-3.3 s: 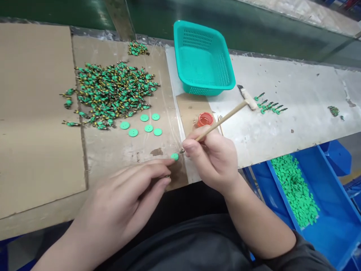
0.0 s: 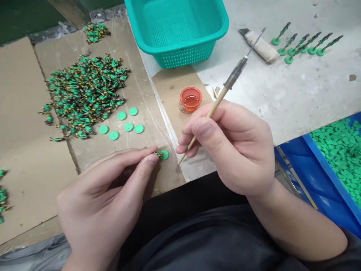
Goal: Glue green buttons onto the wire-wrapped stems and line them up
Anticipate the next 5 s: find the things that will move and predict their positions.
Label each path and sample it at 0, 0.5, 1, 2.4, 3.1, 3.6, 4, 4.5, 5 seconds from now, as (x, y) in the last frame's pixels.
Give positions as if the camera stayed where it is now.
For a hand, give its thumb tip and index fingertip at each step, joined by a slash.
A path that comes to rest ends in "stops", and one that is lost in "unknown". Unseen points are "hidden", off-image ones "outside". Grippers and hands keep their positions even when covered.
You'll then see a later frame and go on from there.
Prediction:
wooden-handled glue brush: (212, 113) (211, 113) (203, 121) (158, 94) (139, 109) (101, 121) (163, 94) (149, 126) (119, 118)
left hand: (152, 158)/(152, 152) (156, 159)/(153, 154) (159, 163)/(156, 158) (155, 165)/(157, 155) (154, 165)/(155, 160) (150, 164)/(149, 161) (157, 159)/(153, 153) (157, 161)/(155, 158) (155, 163)/(152, 165)
right hand: (187, 134)/(189, 151) (184, 137)/(184, 150) (176, 148)/(167, 155) (148, 134)/(179, 146) (136, 139)/(144, 139) (116, 142)/(133, 151) (150, 103)/(152, 144) unknown

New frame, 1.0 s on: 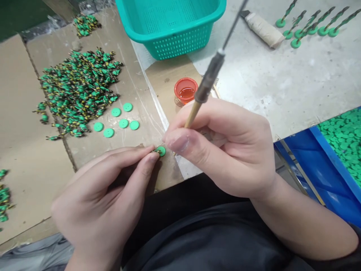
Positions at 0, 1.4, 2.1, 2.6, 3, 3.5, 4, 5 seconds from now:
wooden-handled glue brush: (195, 111) (140, 82) (123, 101) (82, 115) (144, 80) hidden (102, 111) (114, 109)
left hand: (156, 161)/(152, 156) (151, 162)/(152, 152) (150, 163)/(151, 157) (146, 161)/(145, 158) (153, 156)/(148, 150) (153, 158)/(150, 155) (150, 160)/(147, 163) (151, 157)/(149, 156)
right hand: (162, 143)/(155, 151) (134, 128)/(170, 142) (121, 134)/(132, 135) (100, 138)/(124, 148) unknown

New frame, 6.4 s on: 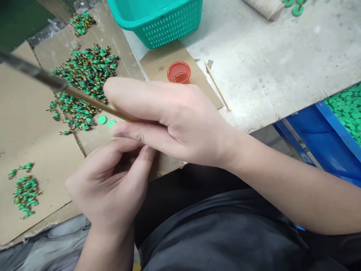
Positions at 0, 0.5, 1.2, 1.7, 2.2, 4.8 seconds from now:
wooden-handled glue brush: (90, 100) hidden (268, 91) (251, 106) (242, 101) hidden
round green button: hidden (160, 139) (113, 177) hidden hidden hidden
green and yellow wrapped stem: hidden (154, 139) (88, 172) hidden hidden hidden
left hand: (149, 144)/(148, 145) (150, 142)/(148, 138) (77, 175)/(80, 172) unknown

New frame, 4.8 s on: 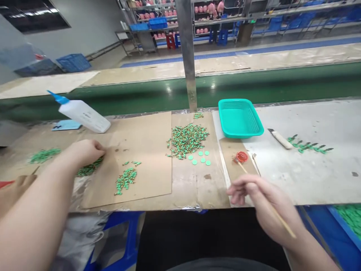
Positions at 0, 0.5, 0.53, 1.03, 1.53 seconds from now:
wooden-handled glue brush: (264, 197) (201, 160) (201, 161) (233, 183) (236, 191)
round green button: (195, 162) (204, 169) (204, 169) (215, 178) hidden
green and yellow wrapped stem: hidden hidden hidden (178, 175) (208, 182)
right hand: (243, 181)/(233, 189) (195, 162)/(195, 168) (195, 162)/(196, 169) (220, 186)/(220, 186) (205, 192)/(210, 192)

